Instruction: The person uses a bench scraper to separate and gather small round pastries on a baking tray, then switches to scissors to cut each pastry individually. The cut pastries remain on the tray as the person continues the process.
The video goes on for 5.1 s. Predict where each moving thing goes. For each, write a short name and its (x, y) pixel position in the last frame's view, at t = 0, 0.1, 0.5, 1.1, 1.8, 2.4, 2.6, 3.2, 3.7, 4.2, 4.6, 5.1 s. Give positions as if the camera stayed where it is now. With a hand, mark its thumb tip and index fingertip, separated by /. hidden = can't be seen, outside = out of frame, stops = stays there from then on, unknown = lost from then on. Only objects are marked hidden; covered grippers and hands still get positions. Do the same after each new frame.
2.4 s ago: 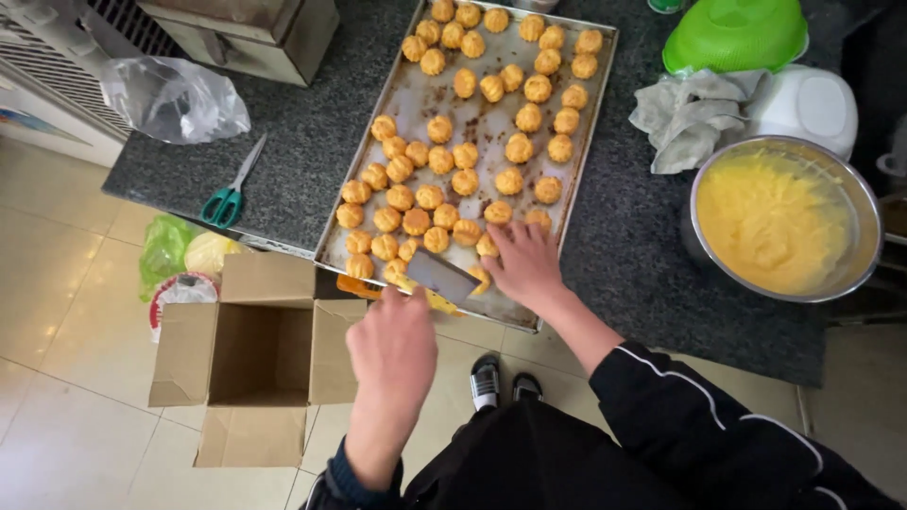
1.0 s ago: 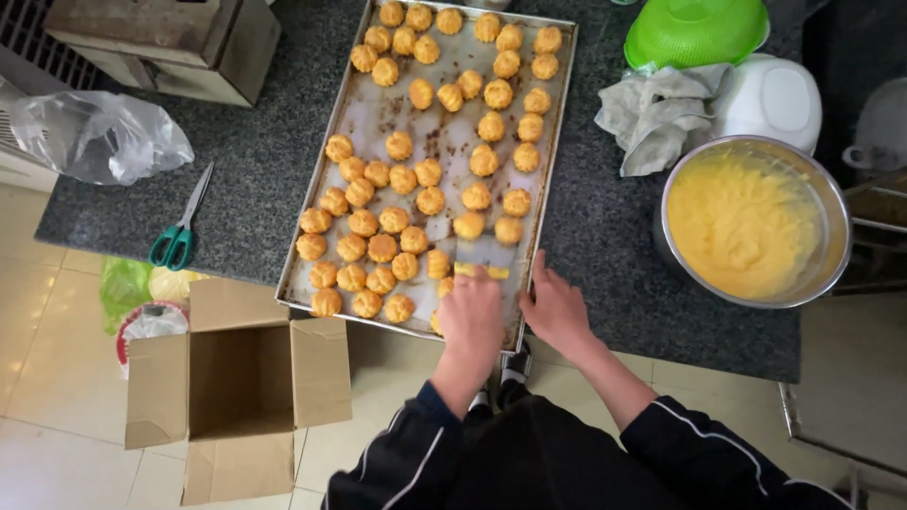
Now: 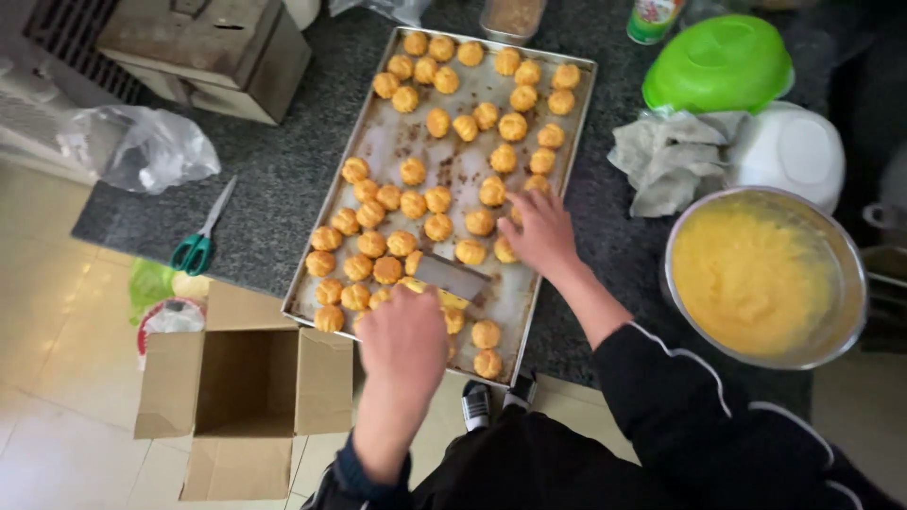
yellow-handled scraper: (448, 286) (412, 281) (400, 261) (484, 233) (508, 200) (447, 218) (423, 218) (443, 174) (511, 174) (521, 149) (534, 130) (525, 122)
left hand: (429, 315)/(428, 308) (409, 323)/(399, 305) (395, 303)/(385, 276) (475, 262)/(475, 253) (505, 224)/(501, 207) (427, 235)/(431, 241) (398, 247)/(404, 236) (434, 216)/(431, 191) (500, 201)/(499, 200) (515, 172)/(517, 172) (531, 152)/(530, 147) (522, 140)/(521, 145)
right hand: (501, 222)/(509, 196) (484, 226)/(494, 204) (471, 241)/(469, 229) (542, 263)/(556, 237) (541, 266)/(552, 238) (528, 170)/(551, 155) (509, 170)/(530, 156) (525, 180)/(537, 174) (552, 226)/(564, 203) (546, 235)/(563, 204) stops

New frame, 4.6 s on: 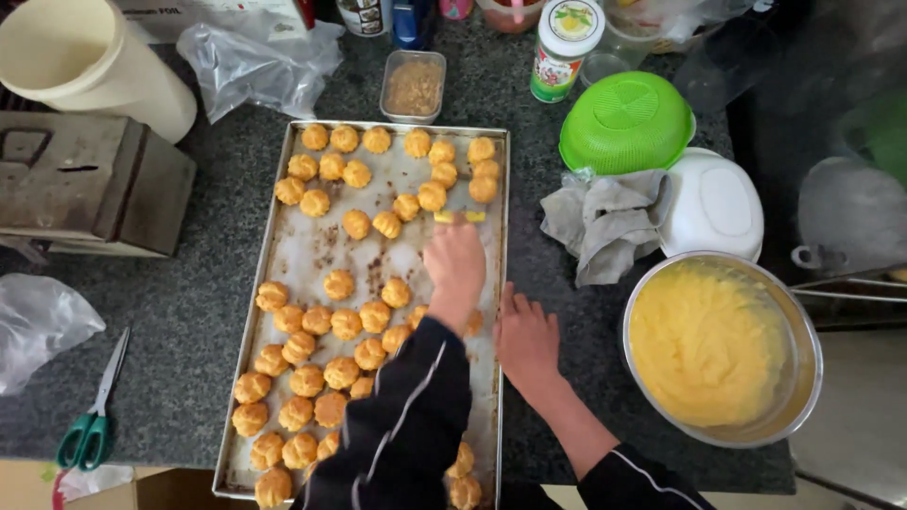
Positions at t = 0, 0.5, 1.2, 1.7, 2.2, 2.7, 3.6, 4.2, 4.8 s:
yellow-handled scraper: (461, 213) (451, 205) (97, 425) outside outside stops
metal baking tray: (377, 306) (377, 306) (377, 306) (377, 306) (377, 306) (395, 307) (392, 471) (382, 395) (392, 420)
left hand: (463, 235)/(461, 228) (451, 224)/(451, 227) (108, 479)/(64, 456) (8, 461)/outside (138, 378)/(144, 359) (273, 334)/(283, 327) outside outside outside
right hand: (500, 318)/(508, 281) (497, 318)/(507, 285) (510, 320)/(518, 287) (445, 378)/(456, 350) (508, 436)/(522, 417) (528, 489)/(531, 481) (637, 482)/(630, 462) (618, 459)/(622, 431) (536, 464)/(551, 440)

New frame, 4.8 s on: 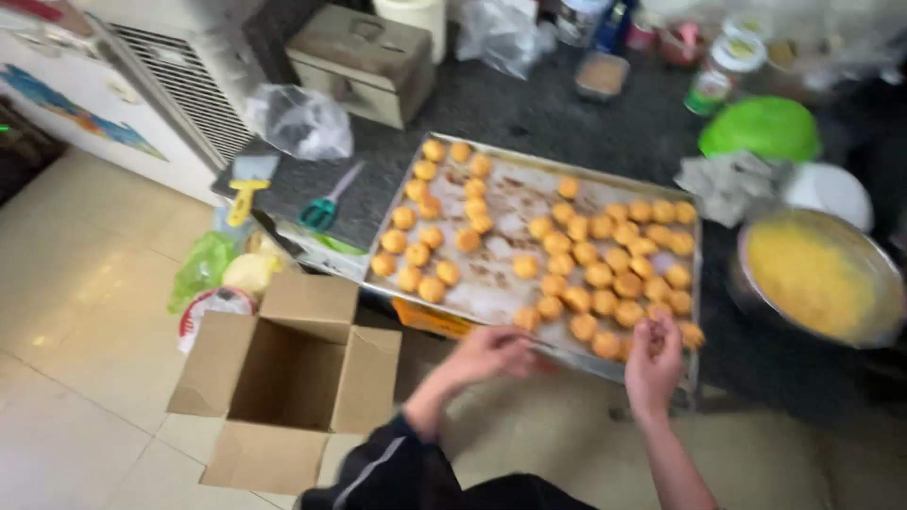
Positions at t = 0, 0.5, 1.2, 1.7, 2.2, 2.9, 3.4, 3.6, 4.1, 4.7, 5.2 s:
teal-handled scissors: (330, 200) (331, 196) (332, 196) (333, 204) (290, 233) (315, 246) (355, 351) (342, 344) (282, 282) (300, 242) (301, 234)
small round golden pastry: (383, 265) (383, 265) (383, 265) (383, 265) (374, 261) (528, 275) (584, 447) (566, 431) (423, 257) (391, 190) (388, 180)
left hand: (526, 347)/(535, 340) (317, 211)/(325, 206) (331, 223)/(329, 205) (333, 233)/(329, 204) (304, 257)/(294, 243) (329, 270)/(332, 251) (368, 380)/(377, 349) (357, 376)/(363, 343) (307, 311)/(316, 288) (303, 281)/(323, 261) (309, 269)/(327, 250)
right hand: (643, 325)/(658, 316) (416, 275)/(424, 258) (420, 271)/(433, 261) (390, 278)/(391, 256) (382, 283)/(383, 255) (537, 281)/(545, 263) (616, 453)/(603, 420) (596, 430)/(584, 398) (451, 258)/(436, 242) (421, 187)/(396, 185) (414, 173)/(389, 174)

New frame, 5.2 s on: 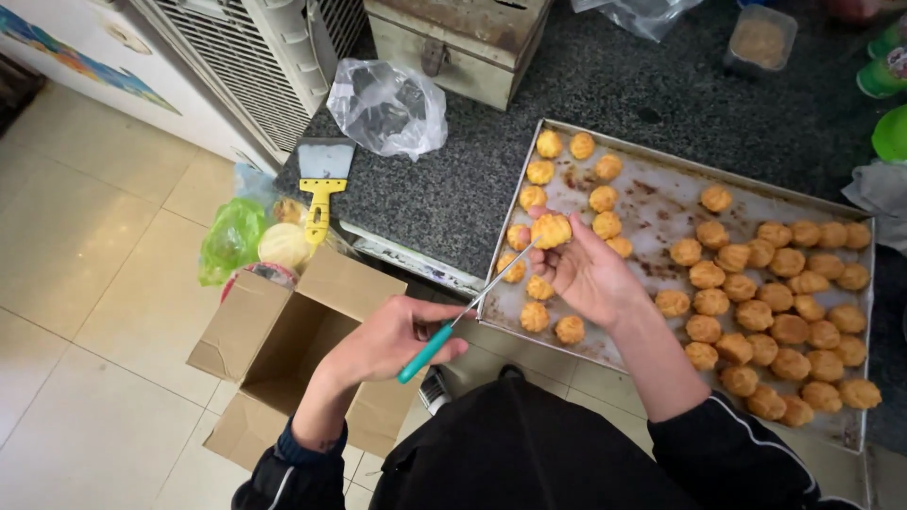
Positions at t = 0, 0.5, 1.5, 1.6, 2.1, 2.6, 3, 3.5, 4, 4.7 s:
teal-handled scissors: (459, 317) (462, 316) (471, 318) (470, 318) (457, 312) (455, 329) (457, 322) (450, 311) (412, 312) (414, 319)
small round golden pastry: (550, 231) (545, 236) (534, 257) (534, 258) (534, 257) (535, 252) (527, 260) (524, 254) (527, 263) (496, 313)
left hand: (464, 355)/(471, 317) (464, 350)/(469, 315) (467, 351)/(475, 317) (465, 351)/(474, 320) (470, 349)/(480, 316) (452, 361)/(458, 348) (451, 349)/(453, 349) (450, 338)/(426, 349) (413, 341)/(401, 352) (420, 345)/(399, 356)
right hand: (575, 215)/(534, 208) (568, 221)/(538, 214) (555, 239)/(523, 244) (555, 239)/(522, 244) (548, 242)/(520, 238) (554, 240)/(527, 228) (545, 246)/(517, 234) (548, 245)/(523, 236) (532, 271)/(523, 243) (529, 330)/(532, 309)

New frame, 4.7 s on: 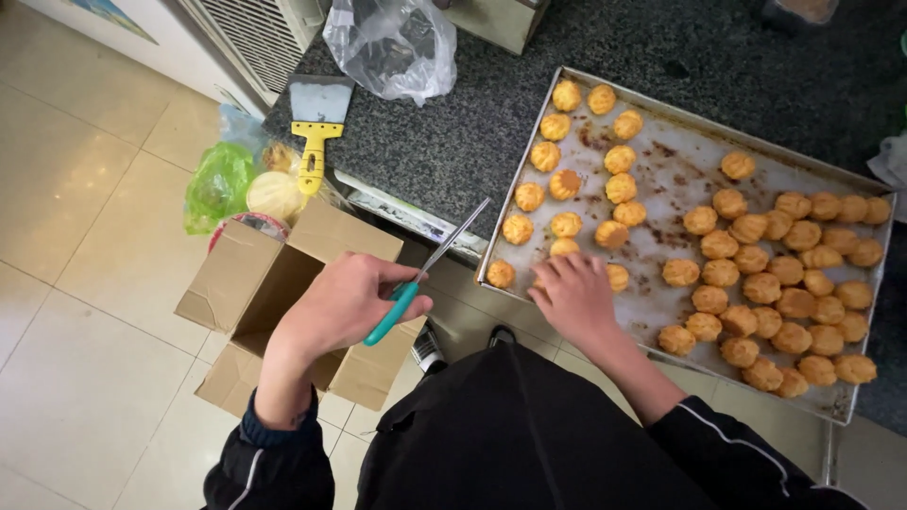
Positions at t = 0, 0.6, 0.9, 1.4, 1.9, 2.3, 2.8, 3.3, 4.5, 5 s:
teal-handled scissors: (419, 276) (425, 278) (426, 274) (461, 275) (459, 275) (459, 274) (465, 276) (464, 283) (424, 275) (425, 269)
small round golden pastry: (517, 229) (517, 229) (547, 208) (571, 195) (560, 198) (556, 202) (538, 217) (541, 221) (513, 245) (513, 245)
small round golden pastry: (529, 197) (529, 197) (529, 197) (529, 197) (529, 197) (529, 197) (529, 197) (529, 197) (530, 195) (563, 171)
left hand: (426, 304)/(403, 315) (433, 309)/(429, 297) (436, 302)/(436, 286) (466, 312)/(475, 277) (457, 314)/(466, 284) (456, 313)/(465, 285) (461, 309)/(469, 294) (467, 326)/(482, 295) (442, 305)/(449, 273) (441, 301)/(443, 273)
right hand: (532, 292)/(536, 271) (512, 250)/(522, 215) (539, 229)/(557, 191) (597, 188)/(559, 184) (584, 192)/(547, 182) (583, 191)/(551, 176) (561, 202)/(528, 191) (560, 207)/(535, 197) (526, 205)/(537, 181) (553, 185)/(564, 146)

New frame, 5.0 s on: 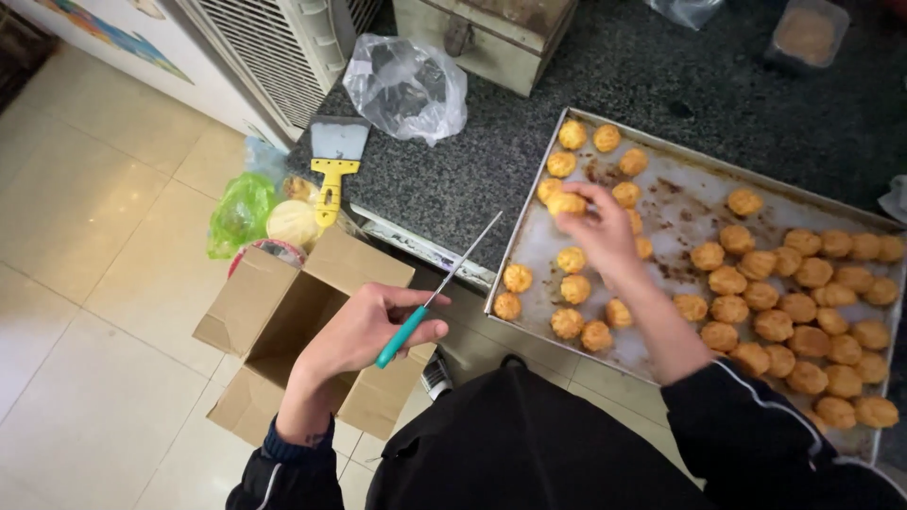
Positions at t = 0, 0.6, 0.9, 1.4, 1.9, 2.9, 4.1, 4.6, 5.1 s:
teal-handled scissors: (429, 300) (471, 308) (466, 311) (483, 314) (467, 318) (412, 297) (469, 306) (496, 292) (488, 291)
small round golden pastry: (567, 205) (577, 227) (575, 233) (561, 256) (557, 261) (529, 247) stops
small round golden pastry: (548, 190) (548, 190) (548, 190) (548, 190) (548, 190) (548, 190) (557, 184) (610, 206) (595, 213)
left hand: (444, 332)/(447, 304) (477, 336)/(492, 302) (471, 346)/(480, 312) (480, 357)/(492, 325) (476, 358)/(490, 320) (421, 331)/(428, 298) (494, 329)/(489, 309) (505, 326)/(512, 298) (495, 325)/(504, 294)
right hand: (558, 220)/(568, 182) (605, 222)/(567, 200) (612, 218)/(571, 203) (588, 240)/(554, 232) (577, 248)/(549, 234) (547, 250)/(559, 237) (546, 200)/(556, 177) (630, 217)/(595, 188) (616, 207)/(578, 192)

